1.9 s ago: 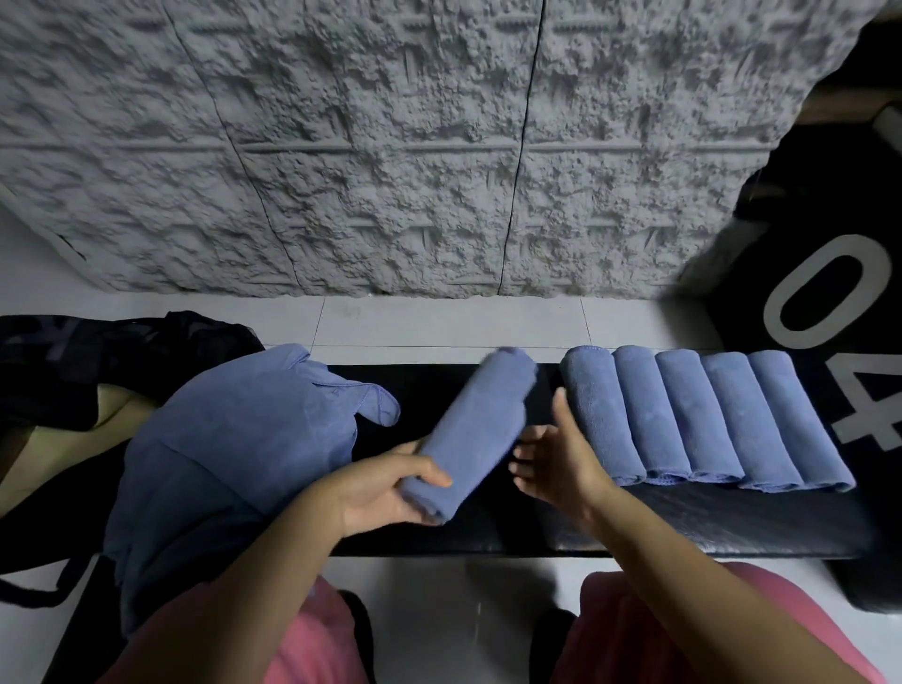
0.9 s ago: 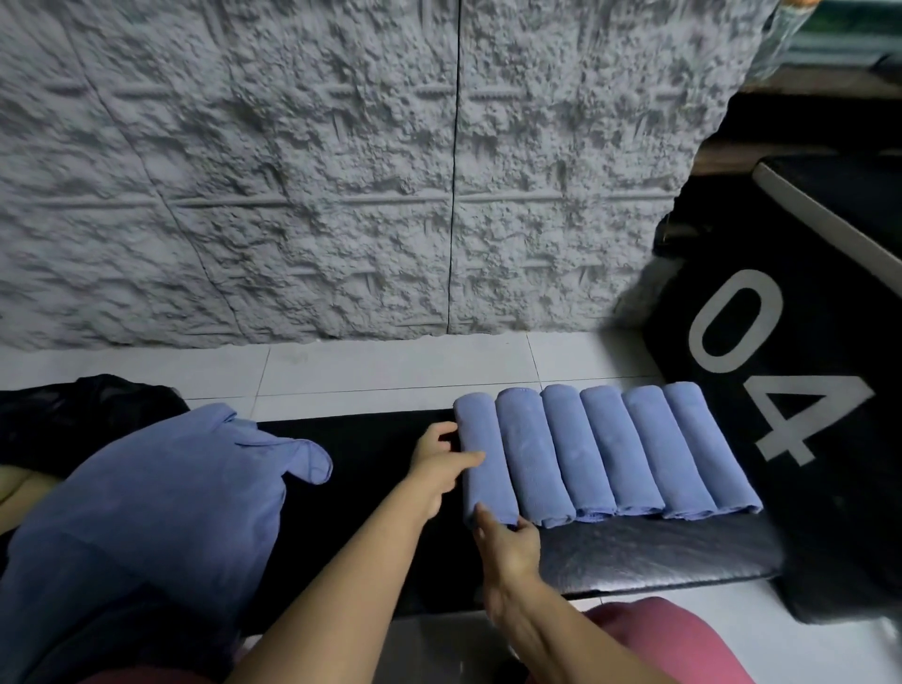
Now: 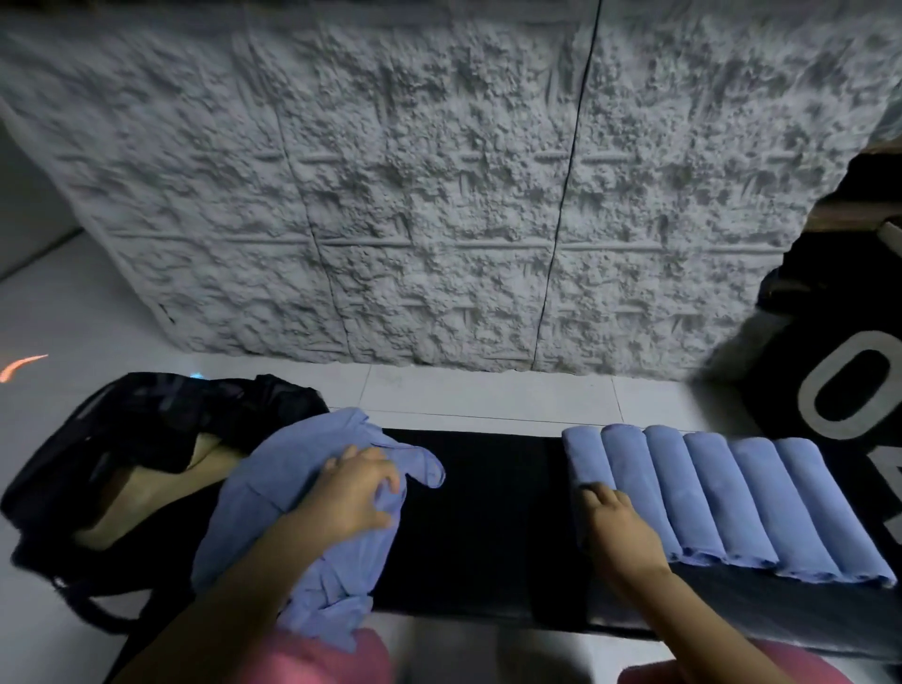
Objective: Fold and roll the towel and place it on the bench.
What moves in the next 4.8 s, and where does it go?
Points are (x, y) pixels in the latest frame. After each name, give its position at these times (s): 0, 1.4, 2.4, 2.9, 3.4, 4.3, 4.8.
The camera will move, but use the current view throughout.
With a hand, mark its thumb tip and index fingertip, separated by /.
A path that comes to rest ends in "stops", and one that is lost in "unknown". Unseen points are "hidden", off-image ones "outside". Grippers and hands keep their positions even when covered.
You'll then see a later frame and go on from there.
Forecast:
blue towel: (593, 479) (615, 535) stops
blue towel: (310, 515) (457, 445) (404, 446) (579, 533) (554, 500) (527, 549) (574, 488)
left hand: (396, 519)/(399, 495) (395, 224)/(411, 268) (283, 82)/(282, 113) (468, 112)/(513, 193) (363, 201)/(390, 215) (499, 264)/(515, 306) (384, 476)/(366, 500)
right hand: (592, 513)/(581, 488) (471, 260)/(489, 278) (584, 189)/(580, 287) (501, 188)/(469, 226) (765, 317)/(771, 306) (489, 324)/(544, 344) (792, 155)/(777, 229)

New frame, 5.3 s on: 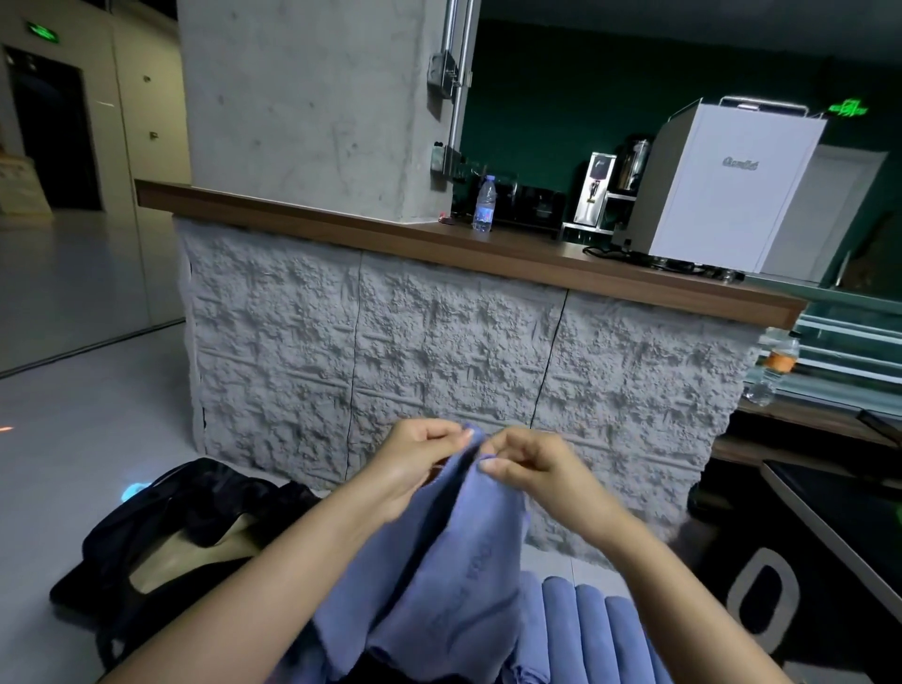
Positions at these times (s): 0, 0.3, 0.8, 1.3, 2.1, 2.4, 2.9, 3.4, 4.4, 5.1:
blue towel: (444, 564) (442, 571) (459, 510) (449, 498) (441, 571) (446, 560) (451, 532) (464, 530) (451, 616) (443, 624)
left hand: (473, 436)/(479, 440) (463, 438)/(474, 450) (412, 372)/(414, 371) (357, 398)/(360, 389) (440, 452)/(448, 457) (478, 460)/(477, 451) (417, 421)/(421, 413) (421, 479)/(424, 472) (390, 663)/(396, 660) outside/(386, 679)
right hand: (481, 461)/(482, 468) (471, 444)/(482, 452) (524, 509)/(545, 513) (594, 480)/(590, 481) (484, 461)/(492, 469) (484, 455)/(471, 457) (506, 456)/(531, 467) (519, 504)/(532, 518) outside outside

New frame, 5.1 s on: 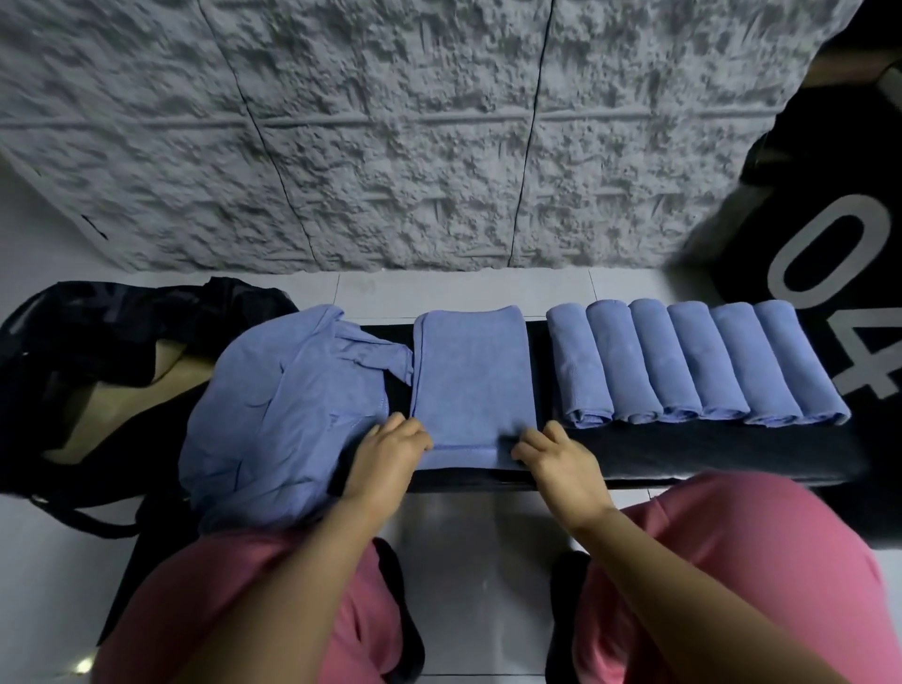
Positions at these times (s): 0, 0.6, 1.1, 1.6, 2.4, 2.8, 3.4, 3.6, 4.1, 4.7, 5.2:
blue towel: (474, 388) (473, 386) (475, 397) (475, 399) (470, 404) (470, 420) (468, 429) (466, 427) (460, 422) (512, 383) (608, 368)
left hand: (412, 469)/(422, 459) (419, 442)/(414, 431) (429, 458)/(425, 452) (423, 435)/(412, 422) (421, 453)/(424, 417) (414, 426)/(398, 419) (438, 461)/(425, 425) (429, 454)/(423, 410) (429, 417)/(392, 407) (502, 410)/(502, 370) (577, 324)/(575, 320)
right hand: (537, 474)/(525, 463) (531, 444)/(533, 427) (530, 463)/(526, 455) (533, 440)/(541, 426) (534, 448)/(519, 412) (527, 433)/(535, 412) (511, 456)/(512, 425) (505, 467)/(512, 409) (489, 450)/(507, 429) (571, 355)/(559, 402) (647, 401)/(634, 396)

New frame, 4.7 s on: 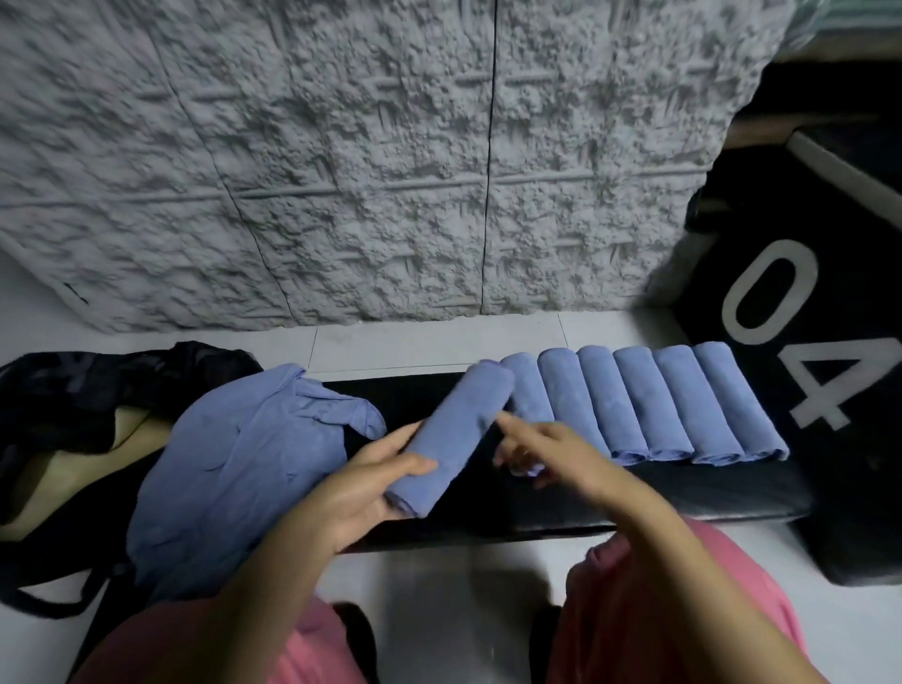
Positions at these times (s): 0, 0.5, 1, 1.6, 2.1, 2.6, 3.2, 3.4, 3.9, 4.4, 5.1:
blue towel: (451, 437) (550, 415) (557, 390) (558, 378) (559, 403) stops
blue towel: (240, 472) (240, 472) (240, 472) (240, 472) (271, 475) (264, 470) (348, 398) (324, 367) (333, 302) (367, 362) (343, 304)
left hand: (438, 465)/(442, 424) (516, 375)/(516, 371) (543, 354)/(523, 347) (443, 356)/(451, 355) (266, 465)/(253, 441) (267, 399)/(270, 381) (258, 347)/(232, 346) (186, 181)/(204, 190) outside outside (207, 34)/(187, 35)
right hand: (495, 409)/(492, 454) (578, 448)/(572, 443) (543, 431)/(583, 419) (498, 397)/(506, 362) (342, 470)/(339, 460) (335, 393)/(314, 373) (395, 289)/(416, 274) (372, 292)/(404, 266) (518, 58)/(517, 155) outside/(329, 34) (482, 77)/outside

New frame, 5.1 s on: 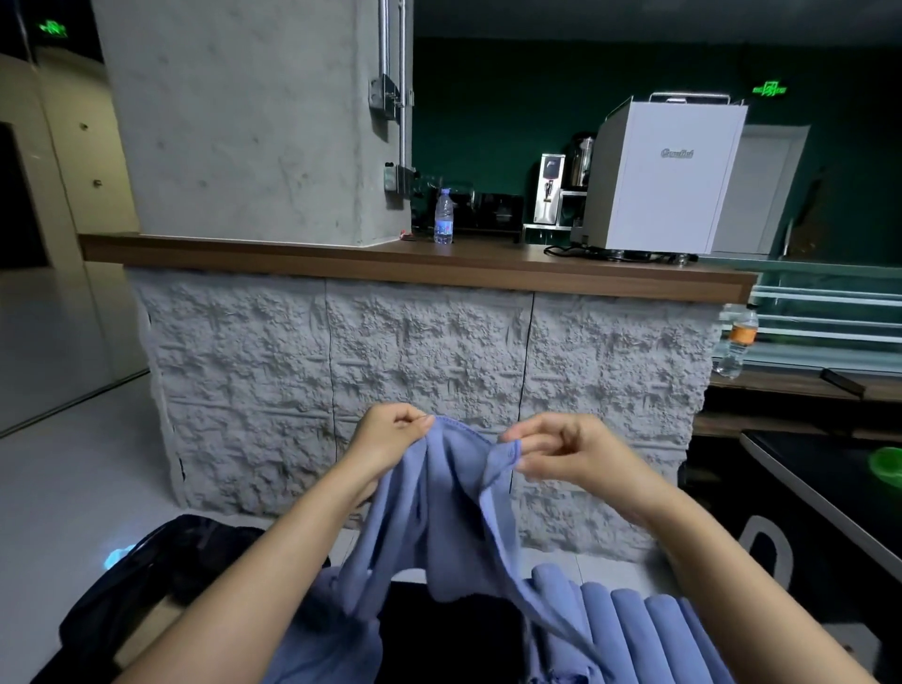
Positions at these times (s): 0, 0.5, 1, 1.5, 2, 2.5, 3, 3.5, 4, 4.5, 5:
blue towel: (451, 515) (465, 557) (464, 541) (473, 578) (436, 548) (381, 513) (409, 534) (428, 510) (431, 558) (450, 549) (454, 580)
left hand: (432, 420)/(432, 427) (452, 466)/(449, 457) (423, 432)/(428, 428) (463, 456)/(483, 462) (404, 413)/(412, 411) (408, 386)/(422, 387) (315, 424)/(324, 420) (298, 453)/(309, 450) (434, 458)/(436, 461) (437, 471)/(439, 458) (403, 538)/(406, 528)
right hand: (514, 473)/(505, 449) (485, 445)/(502, 453) (522, 452)/(521, 448) (466, 450)/(480, 455) (497, 528)/(511, 531) (399, 558)/(406, 524) (531, 512)/(545, 523) (566, 457)/(573, 476) (452, 468)/(459, 476) (484, 523)/(487, 496) (500, 547)/(512, 545)

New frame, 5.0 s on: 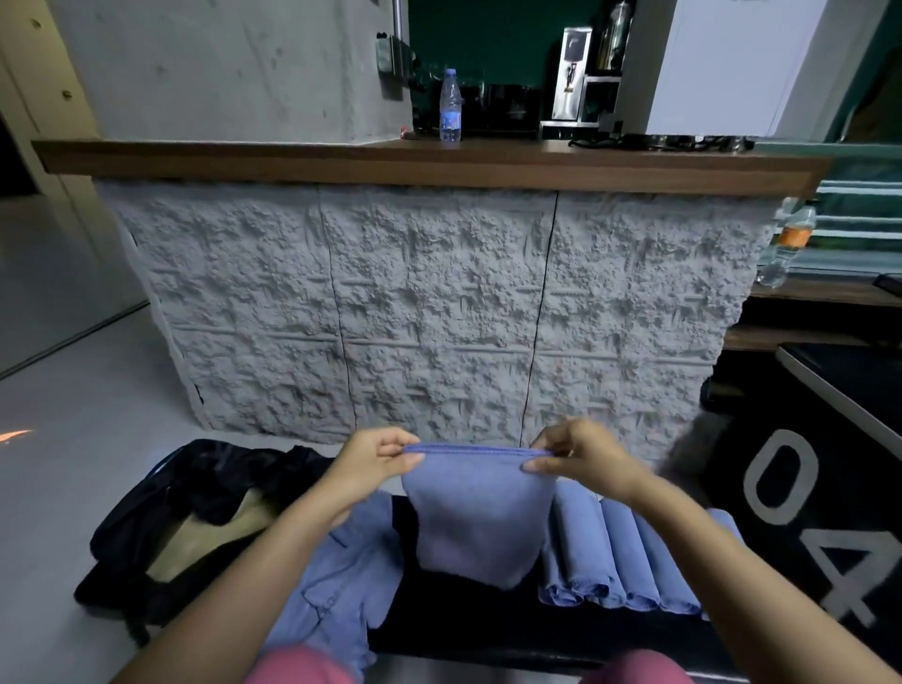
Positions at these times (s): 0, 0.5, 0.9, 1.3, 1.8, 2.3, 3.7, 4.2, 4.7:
blue towel: (476, 511) (465, 490) (463, 510) (462, 550) (461, 549) (460, 547) (456, 558) (456, 554) (453, 572)
left hand: (418, 464)/(421, 455) (419, 421)/(421, 415) (423, 557)/(425, 551) (418, 591)/(415, 590) (416, 621)/(419, 605) (413, 582)/(410, 575) (417, 586)/(421, 582) (414, 588)/(414, 556) (413, 575)/(418, 570)
right hand: (526, 473)/(538, 470) (514, 426)/(519, 425) (507, 547)/(512, 546) (503, 604)/(503, 601) (498, 623)/(498, 609) (500, 600)/(509, 589) (498, 594)/(492, 590) (498, 595)/(497, 560) (496, 587)/(495, 581)

